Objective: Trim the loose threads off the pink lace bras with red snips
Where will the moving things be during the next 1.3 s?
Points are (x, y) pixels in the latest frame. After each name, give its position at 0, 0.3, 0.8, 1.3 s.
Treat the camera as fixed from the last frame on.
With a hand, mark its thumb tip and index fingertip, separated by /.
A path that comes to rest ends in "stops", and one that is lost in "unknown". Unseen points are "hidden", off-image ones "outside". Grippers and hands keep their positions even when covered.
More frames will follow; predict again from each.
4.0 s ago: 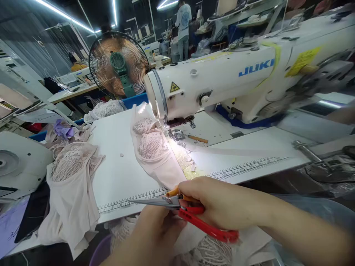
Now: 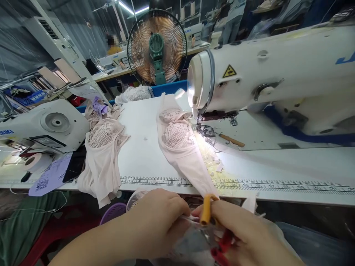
pink lace bra: (186, 240) (184, 241) (174, 236) (227, 244)
left hand: (186, 224)/(186, 225) (168, 215)/(174, 218) (179, 209)/(181, 194) (211, 217)/(234, 206)

